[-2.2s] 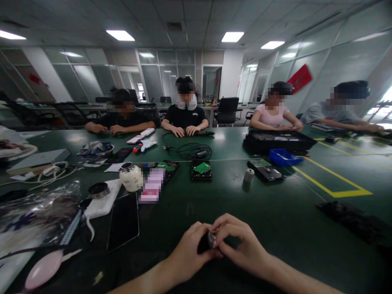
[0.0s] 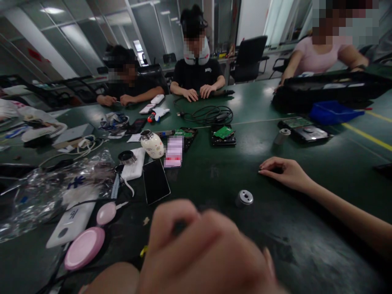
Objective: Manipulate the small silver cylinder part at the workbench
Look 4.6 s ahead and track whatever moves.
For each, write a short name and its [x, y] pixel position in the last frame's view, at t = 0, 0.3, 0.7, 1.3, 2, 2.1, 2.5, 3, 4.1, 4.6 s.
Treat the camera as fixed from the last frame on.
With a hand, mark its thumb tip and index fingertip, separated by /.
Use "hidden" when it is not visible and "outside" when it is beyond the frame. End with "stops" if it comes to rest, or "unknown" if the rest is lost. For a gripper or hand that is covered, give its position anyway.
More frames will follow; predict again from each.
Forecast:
right hand: [262, 172]/[264, 169] [264, 176]/[268, 174] [256, 195]/[258, 201] [252, 199]/[256, 199] [252, 204]/[247, 191] [249, 203]/[246, 195] [265, 174]/[263, 170] [274, 177]/[270, 172] [247, 198]/[252, 200] [249, 200]/[252, 199]

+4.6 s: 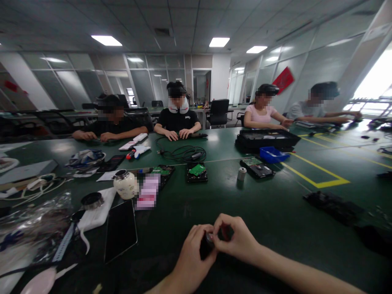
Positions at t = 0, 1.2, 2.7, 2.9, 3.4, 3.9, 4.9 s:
right hand: [213, 238]/[215, 237] [237, 214]/[239, 214] [208, 239]/[221, 243] [207, 242]/[222, 241] [211, 238]/[212, 233] [234, 204]/[240, 206] [213, 236]/[220, 244]

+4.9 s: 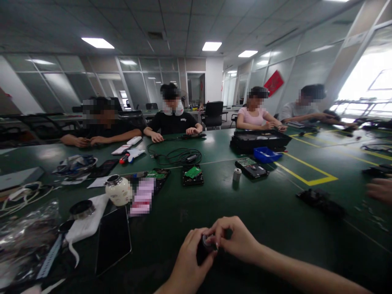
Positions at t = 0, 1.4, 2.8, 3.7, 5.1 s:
left hand: [211, 251]/[214, 236] [211, 250]/[213, 233] [211, 250]/[214, 232] [213, 249]/[214, 226] [213, 250]/[216, 234]
right hand: [208, 239]/[216, 247] [230, 208]/[233, 207] [210, 235]/[222, 238] [231, 207]/[234, 210] [214, 242]/[211, 245]

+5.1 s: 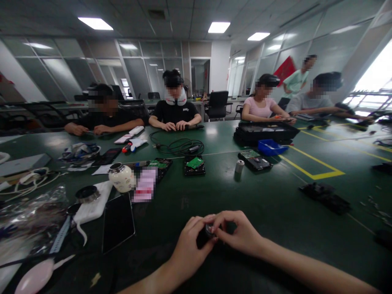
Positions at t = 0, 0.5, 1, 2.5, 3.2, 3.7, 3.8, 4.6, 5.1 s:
left hand: [214, 238]/[217, 223] [214, 238]/[218, 220] [213, 238]/[216, 216] [219, 242]/[221, 225] stops
right hand: [215, 231]/[212, 233] [213, 233]/[215, 230] [230, 195]/[236, 200] [213, 230]/[226, 240] [216, 232]/[219, 238] [223, 212]/[231, 221] [229, 197]/[234, 202] [219, 218]/[233, 229] [214, 233]/[229, 247]

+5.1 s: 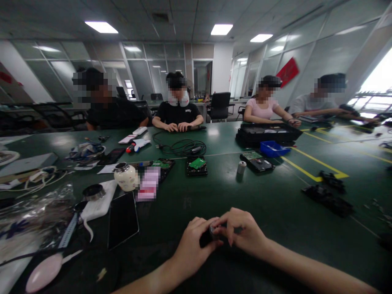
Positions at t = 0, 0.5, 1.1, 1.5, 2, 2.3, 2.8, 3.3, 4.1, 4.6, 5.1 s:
right hand: [216, 232]/[231, 246] [213, 232]/[227, 234] [215, 232]/[229, 236] [229, 201]/[240, 210] [235, 195]/[243, 200] [222, 220]/[236, 231] [216, 233]/[229, 235] [217, 236]/[227, 240] [238, 195]/[245, 197] [236, 194]/[246, 199] [219, 230]/[233, 242]

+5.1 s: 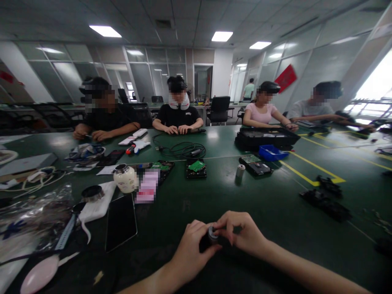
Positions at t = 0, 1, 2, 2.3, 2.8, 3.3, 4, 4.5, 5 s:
left hand: [220, 248]/[219, 235] [219, 251]/[219, 225] [216, 233]/[218, 228] [206, 214]/[207, 212] [187, 203]/[187, 200] [218, 231]/[219, 231] [219, 233]/[227, 227] [216, 231]/[223, 227] [191, 203]/[191, 200]
right hand: [218, 233]/[232, 245] [220, 235]/[230, 254] [216, 246]/[210, 230] stops

